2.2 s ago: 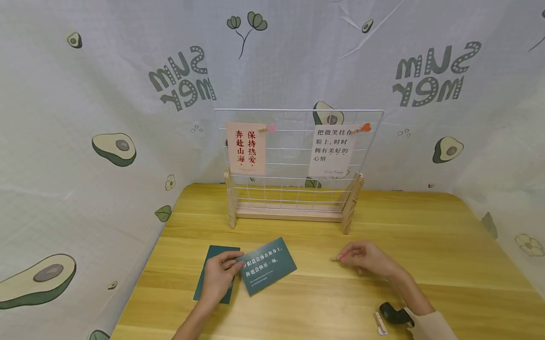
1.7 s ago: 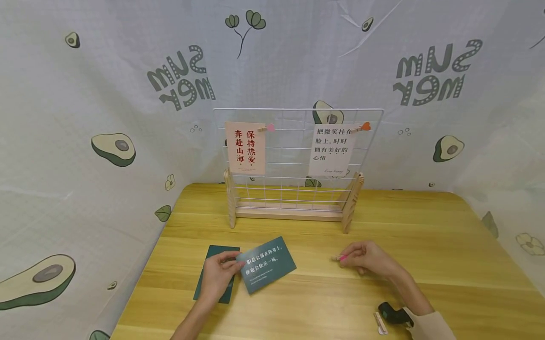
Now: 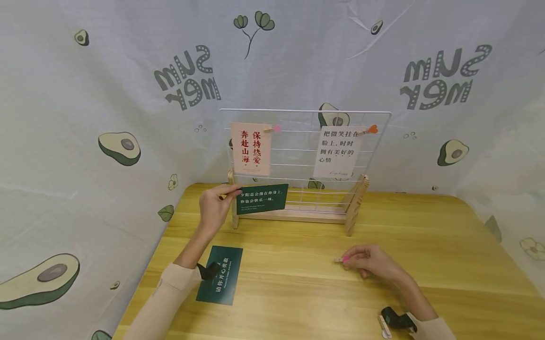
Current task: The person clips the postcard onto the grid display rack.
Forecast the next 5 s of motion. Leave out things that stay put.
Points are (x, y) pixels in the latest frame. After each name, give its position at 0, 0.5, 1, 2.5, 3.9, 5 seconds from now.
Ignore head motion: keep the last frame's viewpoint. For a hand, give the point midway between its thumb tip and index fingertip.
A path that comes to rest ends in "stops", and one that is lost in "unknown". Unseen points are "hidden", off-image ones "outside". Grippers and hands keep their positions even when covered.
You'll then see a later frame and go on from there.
dark green postcard with long lines of text: (262, 198) (264, 194) (265, 191) (267, 188) stops
wooden clip with hot pink heart: (342, 260) (341, 259) (333, 248) (292, 178) stops
left hand: (251, 188) (254, 182) (255, 179) (255, 175) (253, 177) (225, 246)
right hand: (356, 264) (356, 263) (344, 250) (302, 178) (301, 177) (357, 241)

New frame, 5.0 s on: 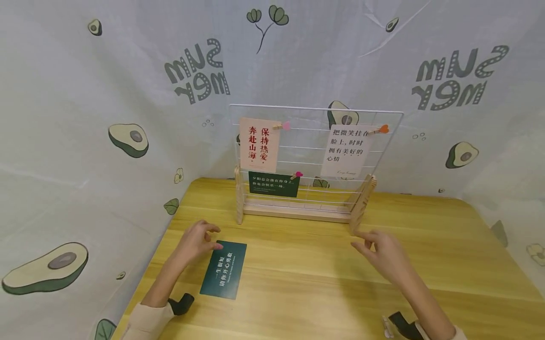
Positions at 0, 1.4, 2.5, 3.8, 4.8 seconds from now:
dark green postcard with short centered text: (224, 270) (226, 267) (227, 264) (230, 255) (235, 252)
wooden clip with pale heart: (387, 328) (377, 318) (375, 315) (370, 302) (367, 284)
left hand: (229, 241) (231, 262) (226, 280) (220, 261) (215, 259)
right hand: (363, 240) (388, 320) (386, 317) (381, 302) (376, 283)

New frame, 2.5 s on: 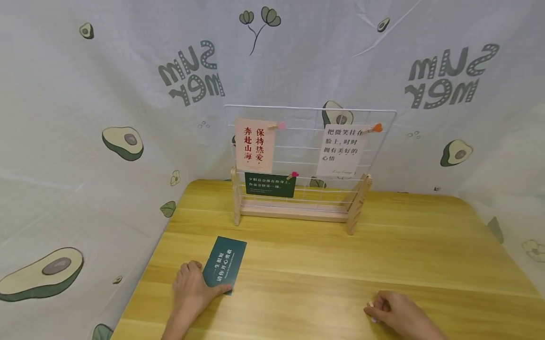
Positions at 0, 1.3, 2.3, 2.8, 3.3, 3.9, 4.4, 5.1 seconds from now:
dark green postcard with short centered text: (224, 265) (228, 256) (232, 254) (234, 254) (234, 254) (233, 251) (249, 246) (282, 224)
wooden clip with pale heart: (372, 313) (367, 300) (364, 283) (360, 278) (358, 280) (358, 277) (361, 259) (353, 258)
left hand: (224, 282) (217, 262) (213, 260) (215, 261) (220, 261) (216, 258) (232, 248) (268, 216)
right hand: (384, 315) (378, 300) (373, 281) (371, 281) (372, 283) (371, 280) (370, 258) (366, 259)

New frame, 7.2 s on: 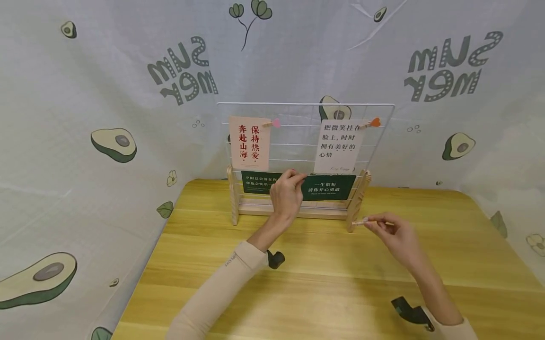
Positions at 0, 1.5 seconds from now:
wooden clip with pale heart: (361, 222) (348, 175)
right hand: (378, 225) (362, 175)

